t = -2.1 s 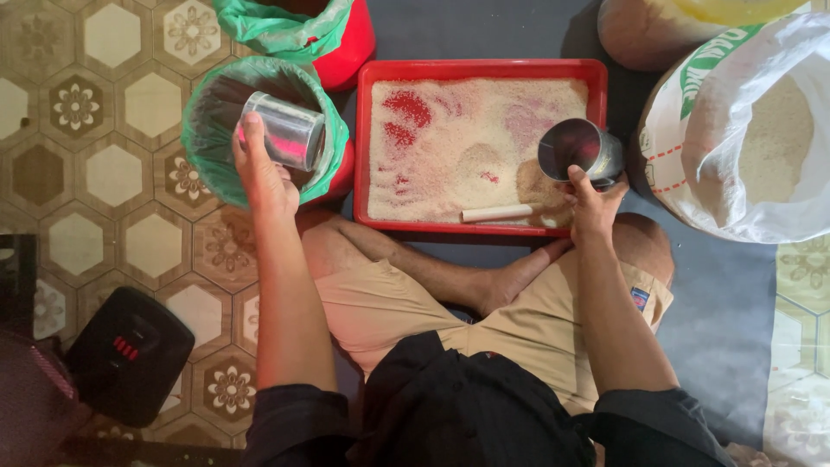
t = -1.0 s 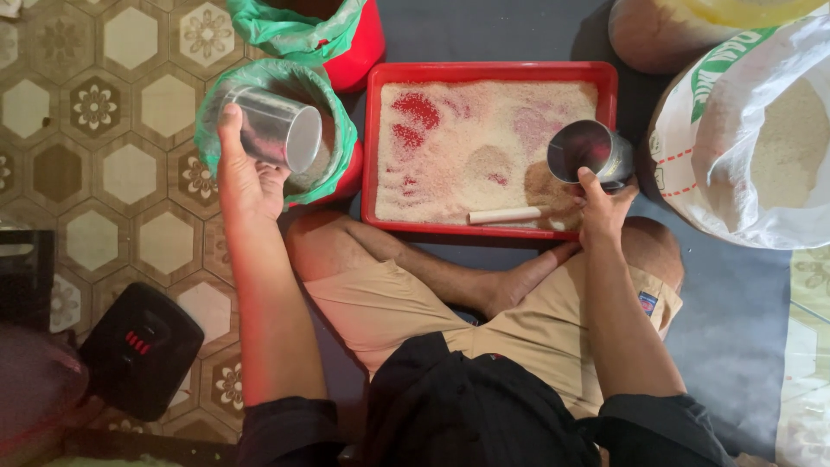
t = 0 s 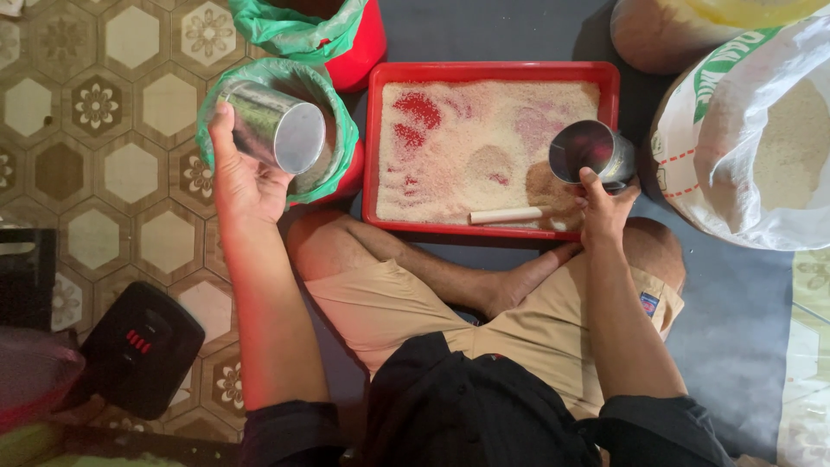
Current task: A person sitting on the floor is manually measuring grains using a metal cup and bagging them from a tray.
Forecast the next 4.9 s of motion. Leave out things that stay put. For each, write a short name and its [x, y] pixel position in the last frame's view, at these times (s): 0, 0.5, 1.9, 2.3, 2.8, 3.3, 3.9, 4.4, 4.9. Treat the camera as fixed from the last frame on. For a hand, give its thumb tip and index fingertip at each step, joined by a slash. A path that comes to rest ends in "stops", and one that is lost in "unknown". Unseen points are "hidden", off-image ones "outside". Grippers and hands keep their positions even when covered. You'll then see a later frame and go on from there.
small shiny metal cup: [274, 127] [272, 128] [431, 177] [421, 146] [460, 145] [480, 173] [586, 169] [496, 182] [559, 151]
large dark metal cup: [591, 154] [591, 155] [585, 156] [578, 128] [515, 143] [524, 129] stops
short white plastic pipe: [506, 214] [506, 214] [506, 214] [506, 214] [506, 214] [506, 214] [506, 214] [506, 214] [523, 211]
left hand: [222, 107]/[251, 112] [223, 109]/[248, 113] [441, 201]/[413, 155] [434, 165]/[401, 129] [486, 151]/[442, 135] [490, 208]/[459, 167] [438, 180]/[414, 165] [476, 174]/[481, 167] [506, 214]/[508, 206]
right hand: [578, 166]/[625, 172] [580, 166]/[626, 171] [553, 181]/[633, 164] [543, 160]/[621, 131] [488, 172]/[554, 144] [528, 171]/[525, 190] [564, 185]/[619, 152] [473, 198]/[522, 170] [537, 168]/[595, 147]

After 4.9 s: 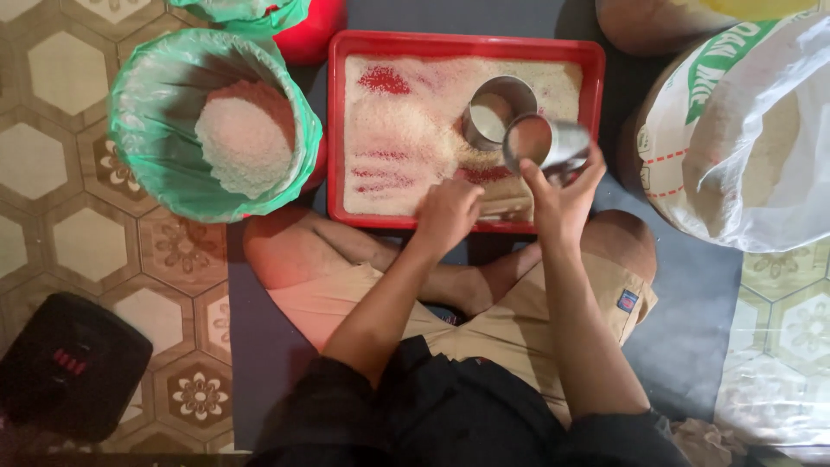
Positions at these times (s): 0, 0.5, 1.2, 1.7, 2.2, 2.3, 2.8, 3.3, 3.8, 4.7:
small shiny metal cup: [545, 144] [553, 92] [550, 169] [551, 171] [556, 178] [547, 182] [484, 172] [555, 152] [579, 76] [553, 168]
short white plastic pipe: [499, 205] [488, 200] [380, 91] stops
left hand: [477, 202]/[479, 194] [468, 207]/[475, 192] [432, 124]/[424, 98] [470, 182]/[461, 154] [422, 172]/[402, 159] [435, 173]/[418, 162] [477, 159]/[470, 158] [438, 185]/[435, 170] [437, 200]/[423, 169] [431, 181]/[414, 159]
right hand: [520, 163]/[585, 141] [531, 134]/[580, 91] [523, 198]/[585, 160] [521, 199]/[585, 162] [523, 200]/[587, 168] [511, 206]/[573, 177] [465, 183]/[507, 170] [541, 159]/[581, 164] [547, 117]/[602, 77] [529, 203]/[582, 144]

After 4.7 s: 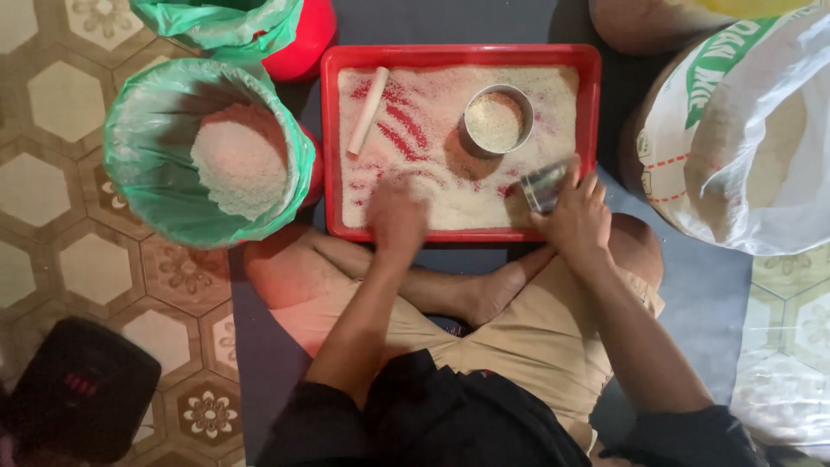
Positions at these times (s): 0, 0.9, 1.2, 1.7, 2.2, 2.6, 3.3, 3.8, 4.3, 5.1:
small shiny metal cup: [549, 184] [480, 191] [549, 162] [544, 110] [453, 190] [433, 158] [463, 168] stops
large dark metal cup: [497, 121] [497, 121] [497, 121] [497, 121] [497, 121] [502, 133] [544, 177] [552, 166] [549, 171] [537, 170]
short white plastic pipe: [368, 110] [368, 110] [368, 110] [368, 110] [368, 110] [368, 110] [374, 110] [411, 183] [434, 191] [396, 222]
left hand: [426, 201]/[409, 179] [445, 172]/[441, 151] [466, 233]/[430, 199] [466, 239]/[432, 202] [464, 206]/[418, 175] [455, 166]/[424, 127] [378, 145]/[362, 132] [422, 188]/[407, 172] [447, 197]/[437, 181] [412, 215]/[402, 195]
right hand: [527, 219]/[578, 158] [484, 199]/[506, 196] [515, 186]/[595, 158] [512, 148]/[577, 106] [463, 223]/[491, 171] [514, 157]/[526, 154] [545, 203]/[548, 188] [565, 175]/[556, 177] [557, 181]/[566, 171] [567, 175]/[558, 168]

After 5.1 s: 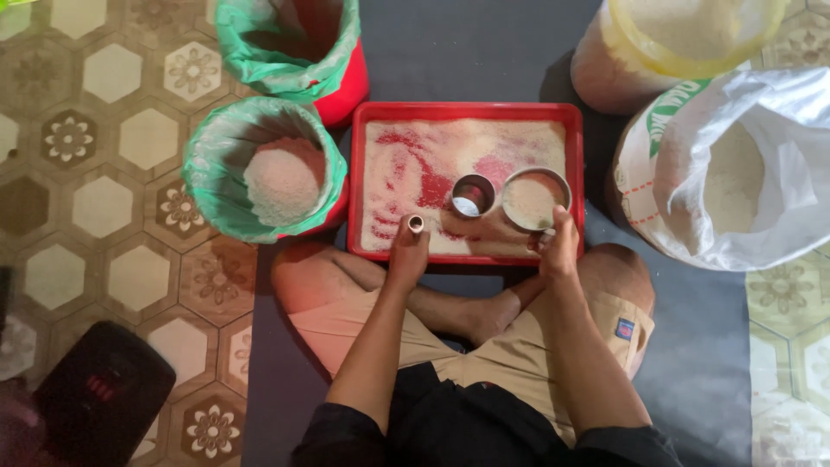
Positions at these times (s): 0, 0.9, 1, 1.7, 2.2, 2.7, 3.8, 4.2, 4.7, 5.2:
large dark metal cup: [536, 200] [540, 207] [541, 205] [545, 197] [551, 195] [555, 196] [554, 192] [544, 190] [533, 184] [526, 184]
short white plastic pipe: [415, 226] [410, 230] [411, 229] [411, 227] [412, 225] [411, 224] [424, 224] [429, 237] [426, 229] [424, 229]
left hand: [429, 231]/[422, 216] [423, 236]/[418, 224] [424, 235]/[419, 223] [426, 231]/[421, 221] [427, 228]/[423, 220] [426, 233]/[420, 217] [435, 230]/[428, 220] [443, 248]/[438, 236] [440, 248]/[435, 234] [443, 246]/[435, 229]
right hand: [560, 203]/[555, 203] [567, 203]/[550, 211] [569, 202]/[552, 211] [566, 206]/[559, 207] [576, 201]/[563, 205] [578, 211]/[571, 201] [575, 201]/[564, 203] [553, 199]/[565, 193] [524, 195]/[552, 189] [511, 199]/[567, 179]

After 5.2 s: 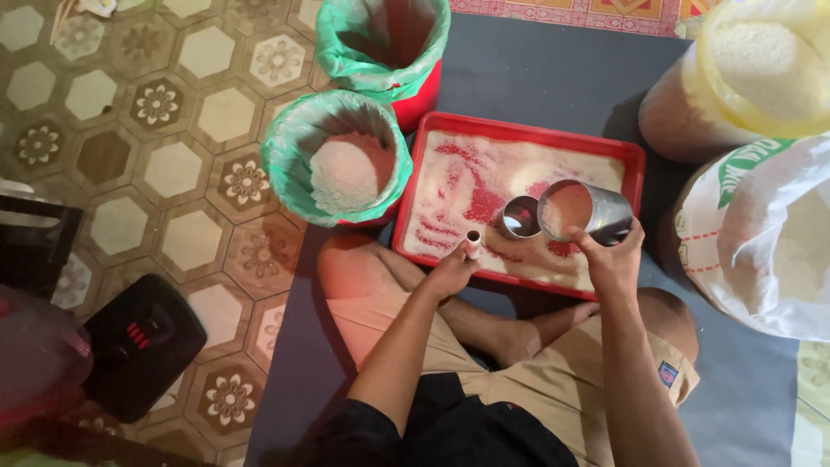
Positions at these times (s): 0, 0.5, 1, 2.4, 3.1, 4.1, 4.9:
large dark metal cup: [585, 214] [581, 211] [583, 208] [585, 206] [587, 204] [587, 201] [589, 196]
right hand: [566, 227]/[623, 217] [558, 229]/[624, 214] [563, 228]/[628, 210] [561, 226]/[631, 197] [562, 227]/[631, 198] [557, 226]/[636, 194] [555, 225]/[636, 189]

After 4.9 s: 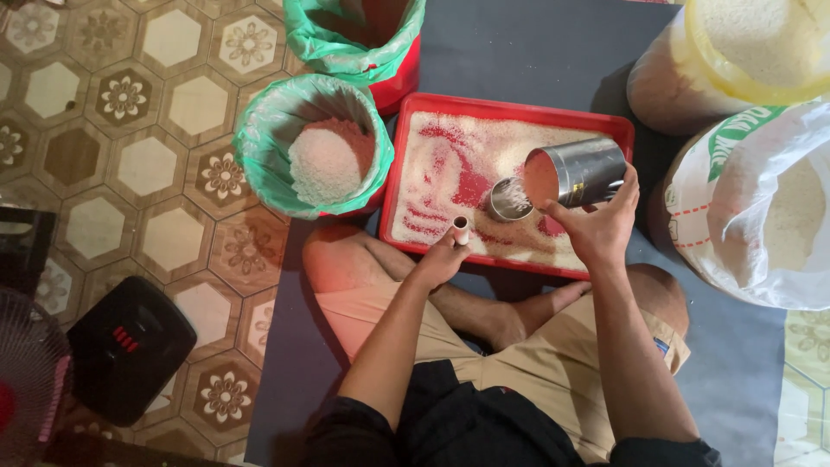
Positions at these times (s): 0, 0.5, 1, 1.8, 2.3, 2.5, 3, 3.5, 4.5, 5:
large dark metal cup: [575, 174] [577, 174] [576, 171] [580, 170] [581, 168] [580, 167] [580, 167] [580, 166] [583, 161] [586, 159]
right hand: [541, 205]/[622, 164] [544, 205]/[625, 164] [542, 206]/[625, 161] [544, 208]/[628, 159] [546, 207]/[630, 157] [548, 207]/[630, 157] [549, 211]/[632, 155] [546, 210]/[630, 153] [547, 208]/[636, 147] [549, 208]/[637, 145]

